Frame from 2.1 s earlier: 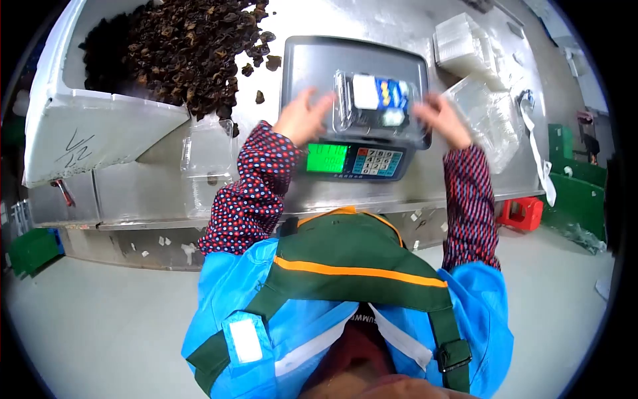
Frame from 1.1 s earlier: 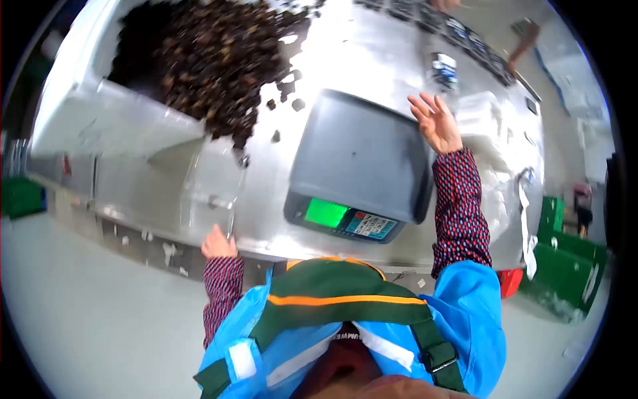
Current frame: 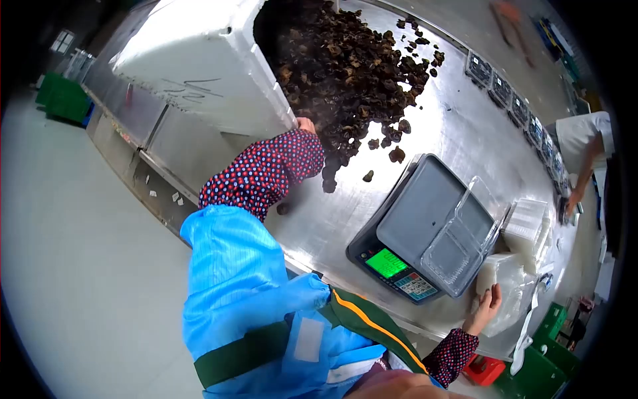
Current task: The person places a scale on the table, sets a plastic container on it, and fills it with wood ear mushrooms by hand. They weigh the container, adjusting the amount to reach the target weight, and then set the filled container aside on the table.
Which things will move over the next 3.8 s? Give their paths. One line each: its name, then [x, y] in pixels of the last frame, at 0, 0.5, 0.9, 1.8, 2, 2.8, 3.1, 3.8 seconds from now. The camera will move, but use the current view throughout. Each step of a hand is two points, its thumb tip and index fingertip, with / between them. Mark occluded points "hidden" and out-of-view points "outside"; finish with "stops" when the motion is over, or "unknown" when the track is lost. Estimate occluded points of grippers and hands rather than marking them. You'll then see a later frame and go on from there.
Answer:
white foam box of mushrooms: [214, 65] [182, 92] [220, 54] stops
handful of wood ear mushrooms: hidden hidden [336, 133] [460, 262] [453, 257] stops
small bunch of wood ear mushrooms: hidden hidden hidden hidden hidden [352, 177] [419, 210] hidden
left hand: [302, 141]/[304, 132] [257, 164]/[256, 154] [330, 144]/[315, 117] [449, 269]/[473, 248] [442, 266]/[460, 248] [353, 186]/[354, 174] [412, 226]/[420, 213] [388, 214]/[386, 205]
right hand: [491, 290]/[497, 283] [451, 166]/[449, 149] [341, 107]/[344, 118] [467, 271]/[480, 256] [478, 292]/[491, 279] [474, 271]/[477, 265] [469, 268]/[477, 259] [501, 249]/[498, 246]

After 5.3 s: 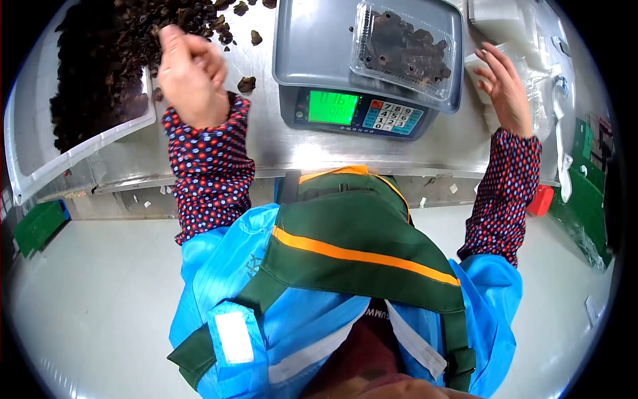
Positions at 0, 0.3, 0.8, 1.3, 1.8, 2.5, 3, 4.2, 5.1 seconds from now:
clear plastic clamshell container: [406, 50] [399, 62] outside stops
clear plastic clamshell container: hidden hidden hidden [532, 108] outside outside [339, 15] hidden outside
handful of wood ear mushrooms: [406, 50] [401, 60] outside stops
left hand: [172, 30]/[204, 50] [370, 55]/[350, 32] outside outside [234, 61]/[234, 54] [169, 14]/[150, 5] outside [184, 58]/[170, 46] [154, 70]/[148, 65]
right hand: [491, 56]/[483, 46] [442, 41]/[447, 42] outside [528, 130]/[535, 123] [402, 51]/[387, 35] outside [365, 42]/[353, 19] outside outside

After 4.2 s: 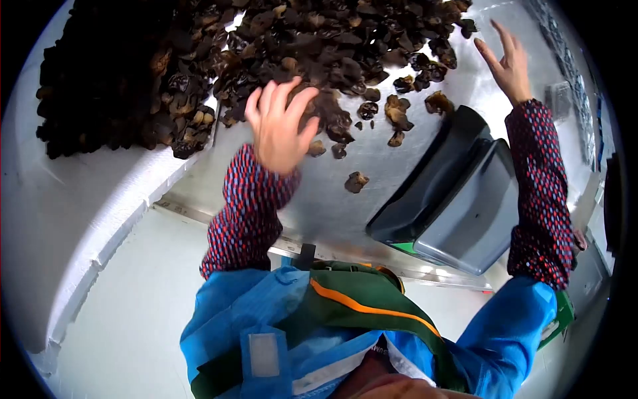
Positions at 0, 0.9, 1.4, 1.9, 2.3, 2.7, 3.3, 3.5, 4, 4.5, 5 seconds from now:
clear plastic clamshell container: hidden [492, 55] [492, 55] [492, 55] [492, 55] [533, 50] hidden hidden hidden hidden hidden
stack of clear clamshell containers: [520, 255] [520, 255] [520, 255] [520, 255] [520, 255] [520, 255] [520, 255] [519, 255] [515, 254] [508, 250] [505, 248]
left hand: [315, 119]/[308, 88] [262, 111]/[256, 98] [295, 112]/[285, 103] [239, 201]/[226, 191] [268, 140]/[220, 113] [274, 103]/[249, 69] [320, 129]/[311, 119] [287, 175]/[277, 163] [343, 221]/[344, 203] [397, 233]/[405, 224] [374, 234]/[382, 225]
right hand: [485, 45]/[490, 24] [497, 151]/[496, 132] [364, 117]/[357, 100] [445, 83]/[437, 69] [394, 52]/[393, 26] [486, 43]/[491, 31] [502, 280]/[504, 275] [504, 290]/[509, 286] [512, 279]/[517, 273] [498, 297]/[501, 295] [488, 300]/[496, 294]

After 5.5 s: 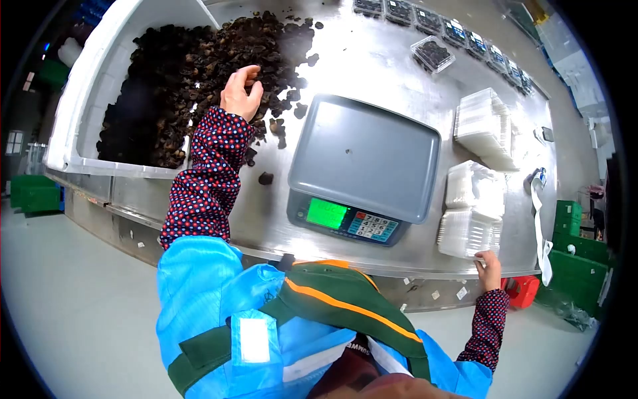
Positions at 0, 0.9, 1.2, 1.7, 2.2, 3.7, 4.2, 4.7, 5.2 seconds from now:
clear plastic clamshell container: hidden [467, 235] [470, 234] [473, 240] [474, 239] [373, 170] stops
handful of wood ear mushrooms: hidden hidden hidden hidden hidden [230, 129] [235, 112] [381, 174] [372, 172]
left hand: [260, 87]/[256, 72] [465, 261]/[471, 251] [469, 251]/[468, 247] [473, 256]/[471, 251] [468, 252]/[475, 249] [222, 151]/[195, 133] [238, 121]/[229, 96] [360, 189]/[375, 164] [258, 201]/[241, 176]
right hand: [476, 262]/[478, 256] [507, 237]/[507, 232] [497, 254]/[496, 248] [499, 261]/[493, 251] [501, 265]/[494, 250] [243, 107]/[260, 104] [228, 91]/[239, 91] [392, 162]/[399, 155] [459, 208]/[459, 201]

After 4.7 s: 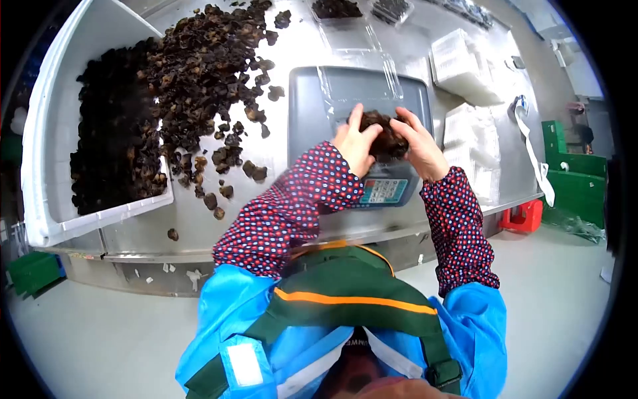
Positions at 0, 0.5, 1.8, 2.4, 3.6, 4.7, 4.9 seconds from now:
handful of wood ear mushrooms: [384, 136] [371, 136] [371, 136] [371, 136] [371, 136] [373, 136] [381, 125]
left hand: [368, 157]/[378, 127] [258, 199]/[233, 179] [273, 139]/[262, 131] [208, 186]/[203, 180] [334, 135]/[340, 107] [340, 166]/[334, 156] [347, 153]/[338, 140]
right hand: [396, 122]/[397, 112] [466, 152]/[463, 145] [465, 130]/[460, 122] [425, 86]/[415, 85] [435, 96]/[426, 91] [412, 157]/[414, 153] [419, 149]/[421, 146]

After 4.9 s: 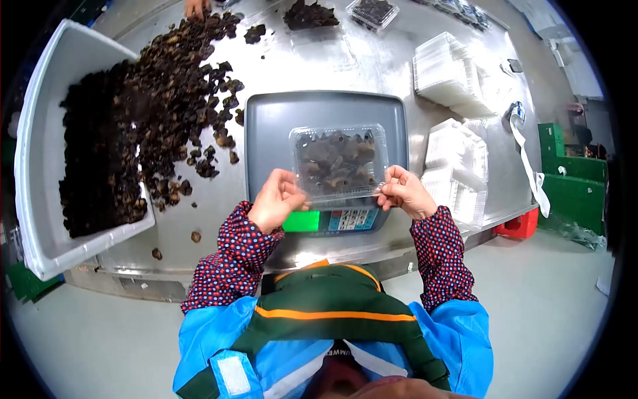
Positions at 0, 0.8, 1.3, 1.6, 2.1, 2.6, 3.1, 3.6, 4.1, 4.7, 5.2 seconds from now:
clear plastic clamshell container: [312, 20] [312, 20] [312, 21] [316, 13] [354, 155] [350, 152] [350, 152] [350, 152] [339, 163] [339, 166] [369, 27]
clear plastic clamshell container: [339, 163] [372, 9] outside stops
handful of wood ear mushrooms: [338, 163] [372, 8] outside stops
small bunch of wood ear mushrooms: hidden hidden hidden hidden hidden hidden [256, 203] [182, 211] hidden hidden hidden
left hand: [303, 192]/[296, 177] [290, 37]/[274, 39] [290, 30]/[283, 33] [276, 20]/[276, 18] [270, 47]/[278, 45] [300, 171]/[297, 146] [237, 199]/[252, 179] [167, 213]/[180, 209] [271, 110]/[278, 107] [304, 196]/[298, 187] [296, 71]/[293, 67]
right hand: [385, 184]/[388, 179] [378, 15]/[378, 23] [343, 17]/[342, 18] [350, 27]/[357, 22] [340, 189]/[339, 190] [378, 182]/[381, 155] [303, 222]/[304, 200] [404, 108]/[399, 103] [381, 167]/[381, 162] [384, 188]/[384, 182] [393, 51]/[392, 53]

